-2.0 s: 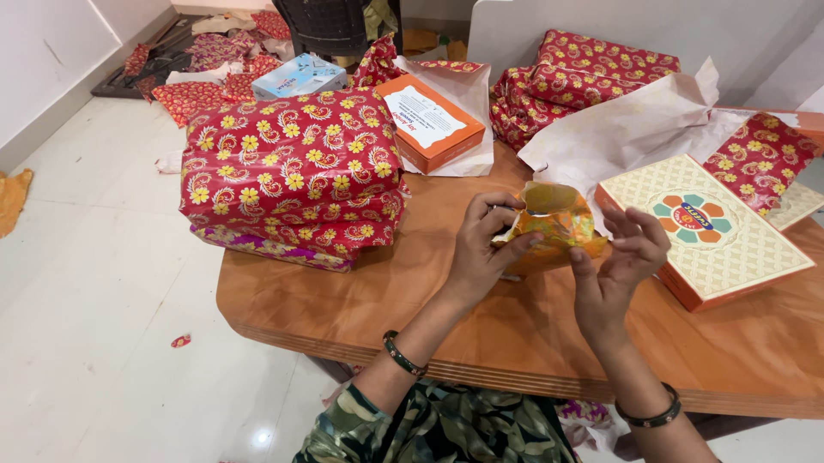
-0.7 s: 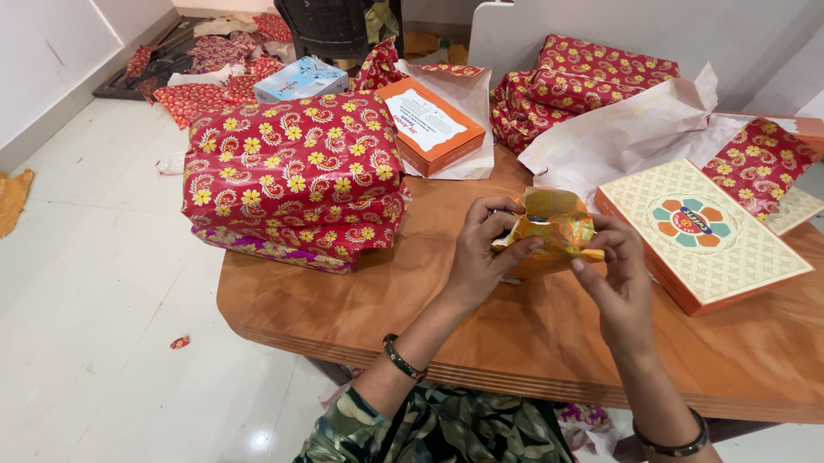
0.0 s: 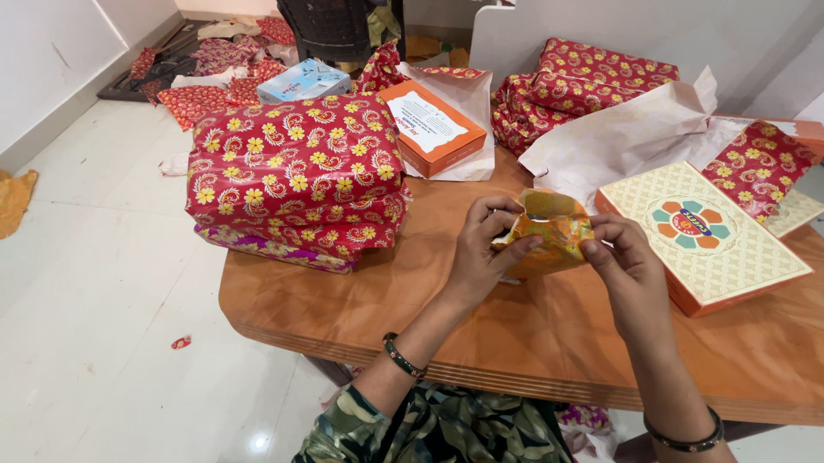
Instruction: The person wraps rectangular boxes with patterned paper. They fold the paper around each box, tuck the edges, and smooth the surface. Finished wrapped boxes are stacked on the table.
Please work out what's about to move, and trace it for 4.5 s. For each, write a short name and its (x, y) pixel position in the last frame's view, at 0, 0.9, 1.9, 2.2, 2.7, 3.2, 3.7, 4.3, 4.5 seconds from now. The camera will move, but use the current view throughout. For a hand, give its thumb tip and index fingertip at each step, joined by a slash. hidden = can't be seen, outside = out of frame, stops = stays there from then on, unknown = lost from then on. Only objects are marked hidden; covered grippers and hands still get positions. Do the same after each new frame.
left hand: (538, 239)/(523, 229) (538, 240)/(525, 229) (540, 239)/(508, 192) (539, 237)/(519, 180) (537, 236)/(517, 194) (534, 238)/(539, 210) (508, 206)/(522, 195) (511, 215)/(518, 200) (512, 220)/(518, 206)
right hand: (588, 244)/(589, 244) (582, 249)/(582, 238) (570, 259)/(582, 250) (566, 252)/(579, 242) (561, 247)/(567, 217) (561, 248)/(559, 220) (564, 246)/(569, 219) stops

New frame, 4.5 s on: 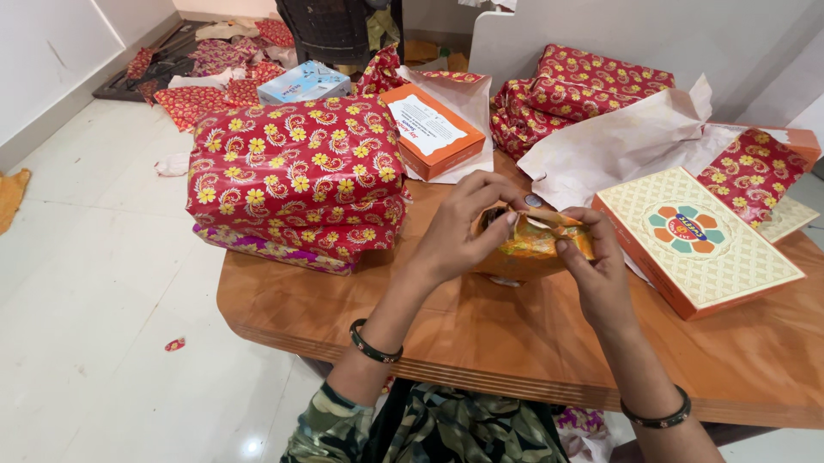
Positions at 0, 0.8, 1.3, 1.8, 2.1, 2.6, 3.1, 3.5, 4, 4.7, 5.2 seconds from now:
yellow floral wrapped box: (533, 247) (537, 242) (537, 239) (533, 241) (535, 243) (509, 268) (498, 265) (499, 275) (513, 277) (526, 275) (536, 266)
left hand: (511, 221)/(516, 207) (525, 255)/(524, 243) (521, 248)/(531, 233) (512, 247)/(503, 199) (511, 246)/(501, 199) (478, 288)/(485, 250) (458, 285)/(449, 278) (463, 289)/(444, 281) (463, 294)/(454, 278) (452, 278)/(460, 265) (460, 260)/(462, 264)
right hand: (560, 243)/(566, 218) (564, 251)/(554, 256) (545, 260)/(557, 255) (541, 260)/(552, 251) (543, 253)/(574, 214) (511, 301)/(541, 271) (465, 323)/(465, 306) (540, 256)/(553, 236) (576, 229)/(554, 235) (577, 244)/(562, 239) (589, 244)/(572, 242)

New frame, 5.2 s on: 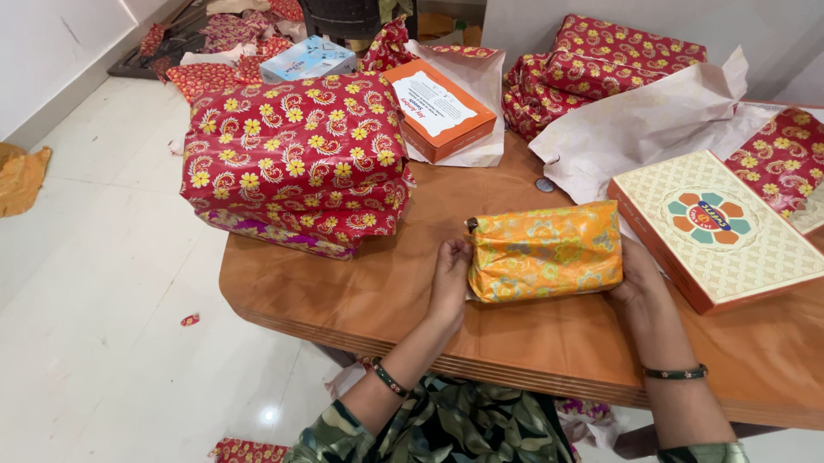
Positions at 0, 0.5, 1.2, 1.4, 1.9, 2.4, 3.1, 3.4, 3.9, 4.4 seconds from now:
yellow floral wrapped box: (545, 252) (548, 246) (542, 247) (542, 248) (536, 245) (421, 100) (290, 102) (287, 100) (286, 110) (286, 110)
left hand: (466, 245)/(469, 248) (471, 234)/(469, 230) (484, 248)/(476, 233) (483, 250)/(475, 233) (486, 248)/(471, 232) (339, 117)/(309, 94) (206, 108)/(205, 128) (208, 104)/(193, 118) (392, 145)/(381, 110) (563, 251)/(563, 226)
right hand: (602, 231)/(584, 228) (609, 227)/(590, 223) (617, 229)/(599, 223) (631, 223)/(616, 228) (597, 221)/(605, 233) (519, 70)/(524, 89) (354, 66)/(387, 86) (350, 54)/(373, 88) (447, 122)/(455, 101) (632, 202)/(676, 181)

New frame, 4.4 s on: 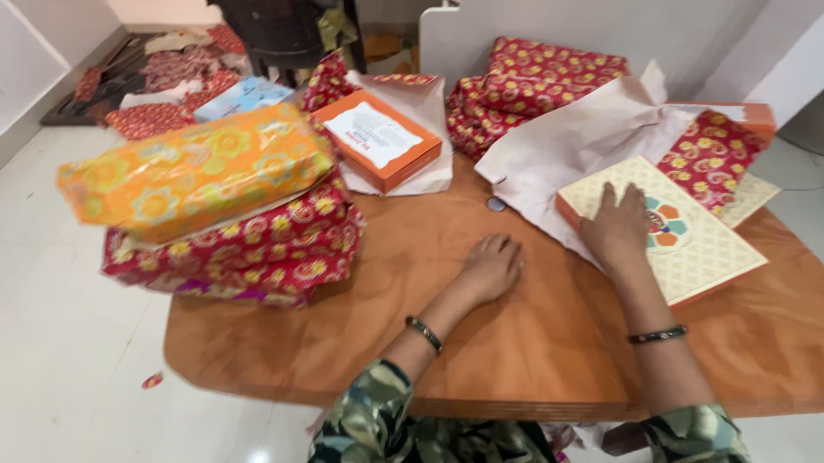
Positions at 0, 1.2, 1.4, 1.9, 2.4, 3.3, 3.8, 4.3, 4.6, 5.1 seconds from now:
cream sweets box with flower logo: (662, 231) (509, 200) (484, 181) (489, 178) (511, 195) (588, 165) (496, 238) (495, 247) (481, 248) (481, 247)
red floral wrapping paper sheet with white back: (615, 148) (639, 157) (633, 166) (588, 235) (596, 248) (509, 258) (489, 266) (489, 266) (489, 266) (484, 262)
left hand: (519, 263)/(516, 238) (485, 213)/(452, 176) (459, 201)/(422, 167) (452, 204)/(430, 173) (481, 211)/(445, 170) (380, 265)/(382, 254) (490, 263)/(448, 221) (462, 259)/(424, 228) (441, 256)/(418, 234) (439, 256)/(419, 234)
right hand: (576, 205)/(614, 179) (594, 161)/(559, 180) (526, 200)/(512, 200) (537, 294)/(522, 263) (573, 206)/(557, 190) (647, 170)/(626, 167) (532, 234)/(515, 240) (548, 258)/(549, 239) (546, 276)/(549, 246) (543, 255)/(549, 240)

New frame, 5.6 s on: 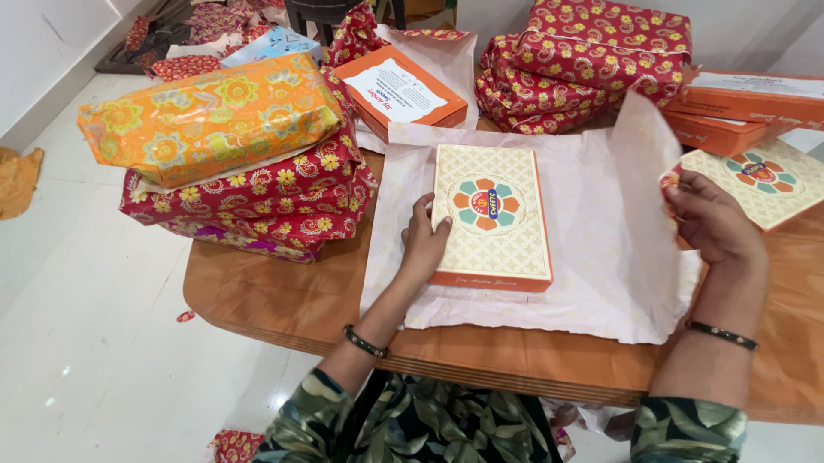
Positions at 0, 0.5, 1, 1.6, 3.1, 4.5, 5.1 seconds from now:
cream sweets box with flower logo: (489, 216) (536, 210) (564, 212) (564, 212) (518, 212) (516, 220) (515, 212)
red floral wrapping paper sheet with white back: (541, 231) (577, 220) (587, 224) (580, 225) (519, 225) (524, 227) (526, 212)
left hand: (448, 220)/(432, 196) (486, 210)/(474, 191) (435, 196)/(427, 170) (416, 204)/(410, 200) (503, 233)/(459, 183) (478, 214)/(452, 190) (477, 207)/(452, 177)
right hand: (676, 192)/(673, 182) (682, 186)/(671, 167) (697, 189)/(670, 161) (685, 183)/(666, 165) (655, 178)/(643, 145) (634, 179)/(621, 147) (600, 184)/(587, 156)

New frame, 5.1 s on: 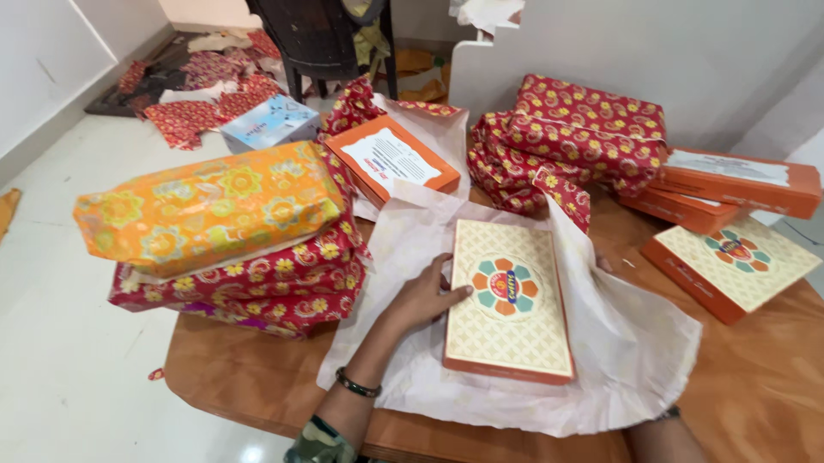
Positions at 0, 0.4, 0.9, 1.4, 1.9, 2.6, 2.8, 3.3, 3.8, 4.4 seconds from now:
red floral wrapping paper sheet with white back: (521, 306) (521, 308) (509, 317) (480, 314) (481, 316) (484, 319) (483, 317) (482, 317) (493, 319) (498, 316)
left hand: (471, 291)/(447, 256) (470, 287)/(449, 252) (465, 285)/(450, 257) (459, 282)/(450, 256) (467, 291)/(452, 261) (464, 293)/(456, 262) (465, 291)/(456, 261) (464, 290)/(456, 261) (468, 292)/(458, 261) (491, 302)/(468, 265)
right hand: (591, 276)/(578, 246) (591, 275)/(579, 245) (589, 275)/(580, 246) (495, 317)/(485, 277) (529, 284)/(545, 259) (515, 297)/(531, 261) (513, 298)/(530, 260) (513, 298)/(530, 262) (546, 297)/(572, 262) (559, 278)/(571, 257)

